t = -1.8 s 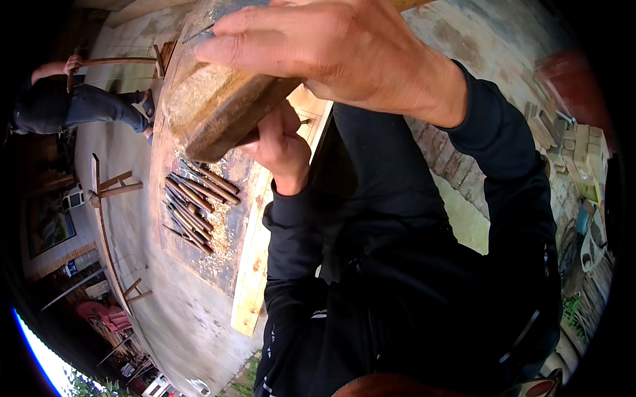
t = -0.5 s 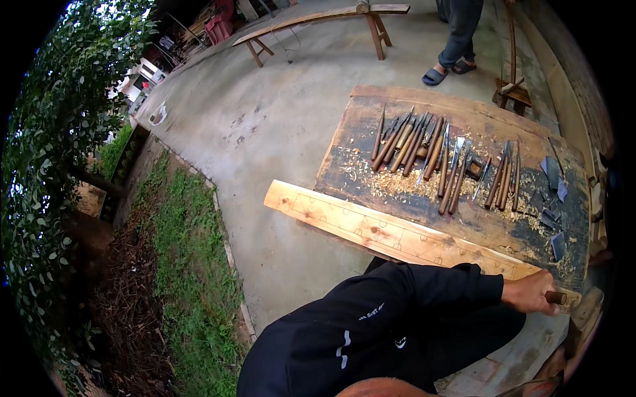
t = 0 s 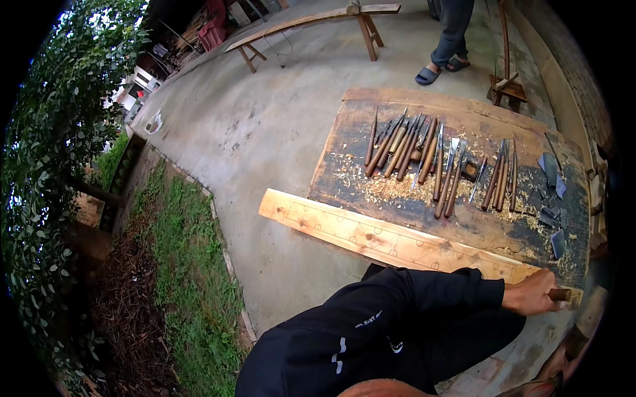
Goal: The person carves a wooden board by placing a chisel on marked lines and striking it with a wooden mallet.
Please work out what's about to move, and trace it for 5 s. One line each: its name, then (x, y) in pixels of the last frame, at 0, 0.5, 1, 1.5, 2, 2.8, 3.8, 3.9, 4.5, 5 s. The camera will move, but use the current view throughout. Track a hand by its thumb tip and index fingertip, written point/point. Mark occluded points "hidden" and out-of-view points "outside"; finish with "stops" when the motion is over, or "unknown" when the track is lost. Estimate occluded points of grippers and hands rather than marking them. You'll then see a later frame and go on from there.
wooden mallet: hidden hidden (563, 355) (506, 349) (507, 349) (507, 350) (506, 348) (505, 348) (503, 345) (506, 340)
wooden-handled chisel: (553, 294) (546, 305) (543, 332) (401, 250) (411, 251) (470, 273) (490, 168) (485, 133) (468, 133) (418, 137)
long pale board with marked lines: (405, 248) (405, 248) (405, 248) (438, 255) (447, 260) (470, 272) (479, 270) stops
left hand: (554, 307)/(540, 299) (545, 315)/(537, 307) (550, 344)/(539, 339) (407, 277)/(434, 237) (420, 273)/(446, 240) (485, 297)/(504, 262) (510, 168)/(498, 183) (496, 115)/(491, 140) (478, 112)/(472, 134) (431, 108)/(427, 136)

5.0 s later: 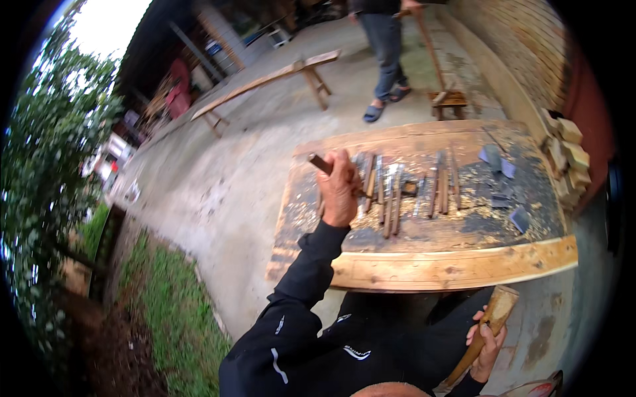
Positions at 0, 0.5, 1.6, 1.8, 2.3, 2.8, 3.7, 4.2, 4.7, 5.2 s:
wooden mallet: (490, 323) (469, 289) (456, 286) (455, 286) (455, 286) (454, 287) (372, 243) (360, 252) (406, 250) (380, 241)
wooden-handled chisel: (336, 175) (302, 227) (339, 239) (339, 239) (359, 245) (358, 243) (351, 244) (351, 250) (351, 246) (362, 250)
left hand: (340, 148)/(344, 172) (294, 207)/(307, 229) (355, 230)/(346, 249) (356, 231)/(348, 250) (377, 247)/(368, 260) (378, 244)/(367, 257) (372, 241)/(363, 255) (371, 240)/(367, 251) (371, 243)/(355, 256) (381, 255)/(364, 265)
right hand: (486, 326)/(489, 308) (474, 280)/(465, 268) (453, 279)/(450, 267) (453, 279)/(450, 267) (453, 279)/(450, 267) (451, 278)/(448, 267) (371, 243)/(367, 215) (370, 251)/(356, 222) (376, 224)/(389, 188) (394, 244)/(376, 210)

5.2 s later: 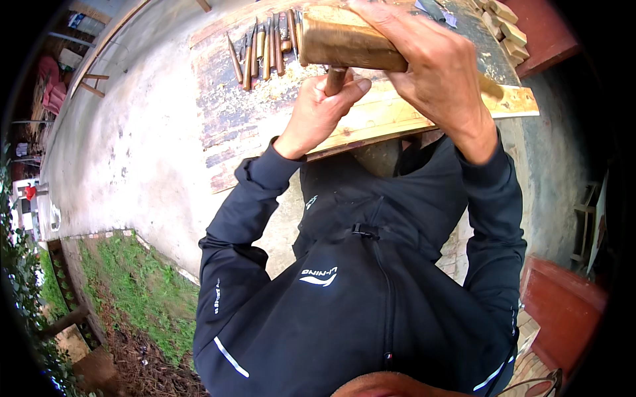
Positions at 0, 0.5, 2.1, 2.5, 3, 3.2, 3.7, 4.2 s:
wooden mallet: (378, 48) (380, 49) (344, 57) outside (458, 9) (353, 79) (442, 28) (380, 81)
wooden-handled chisel: (333, 87) (329, 93) (300, 106) (314, 101) (309, 106) (311, 109) (317, 115) (335, 130)
left hand: (362, 86)/(342, 106) (366, 78)/(351, 98) (325, 87)/(310, 112) (341, 96)/(320, 118) (340, 103)/(312, 124) (348, 117)/(339, 117) (358, 124)/(323, 133) (368, 120)/(364, 113)
right hand: (394, 52)/(369, 3) (401, 48)/outside (351, 43)/(316, 1) (363, 37)/outside (420, 1)/outside (376, 54)/(340, 18) (389, 58)/outside (394, 73)/(369, 27)

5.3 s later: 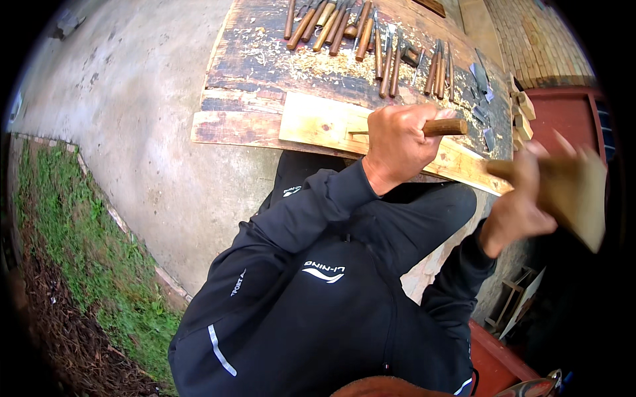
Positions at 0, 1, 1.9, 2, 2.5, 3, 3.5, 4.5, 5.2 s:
wooden mallet: (552, 187) (570, 180) (474, 102) (481, 102) (507, 105) (471, 114) (488, 129) (482, 141) (479, 138)
wooden-handled chisel: (412, 129) (399, 92) (375, 97) (374, 99) (385, 101) (383, 106) (382, 108) (384, 125) (389, 115)
left hand: (443, 120)/(427, 127) (434, 92)/(405, 112) (408, 88)/(395, 109) (406, 91)/(393, 111) (416, 105)/(384, 122) (416, 93)/(399, 113) (413, 98)/(399, 116) (410, 143)/(379, 143) (415, 114)/(394, 130)
right hand: (512, 148)/(534, 124) (597, 170)/(603, 158) (483, 96)/(497, 64) (488, 98)/(502, 71) (507, 105)/(550, 81) (471, 102)/(494, 73) (496, 122)/(508, 97) (476, 126)/(516, 108) (477, 118)/(500, 97)

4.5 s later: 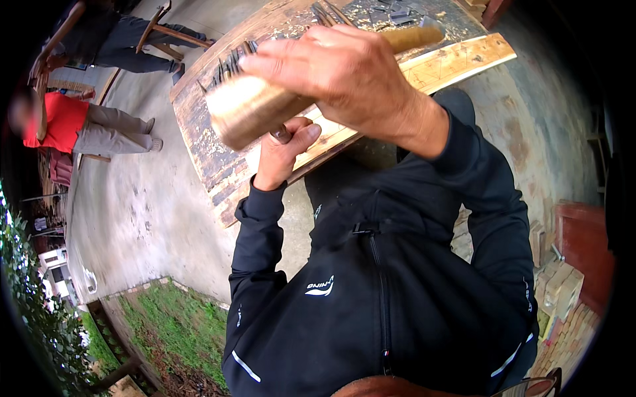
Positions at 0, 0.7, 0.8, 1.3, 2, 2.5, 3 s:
wooden mallet: (293, 91) (307, 82) (301, 86) (284, 75) (282, 22) (247, 35) (402, 54)
wooden-handled chisel: (283, 137) (285, 125) (285, 124) (271, 119) (263, 124) (263, 123) (261, 130)
left hand: (315, 127)/(297, 148) (302, 102)/(302, 127) (307, 107)/(294, 134) (288, 95)/(292, 124) (271, 93)/(282, 122) (272, 98)/(282, 129) (273, 103)/(277, 136)
right hand: (289, 83)/(258, 48) (294, 71)/(261, 51) (294, 72)/(261, 48) (283, 56)/(259, 30) (271, 28)/outside (268, 34)/outside (388, 64)/(387, 47)

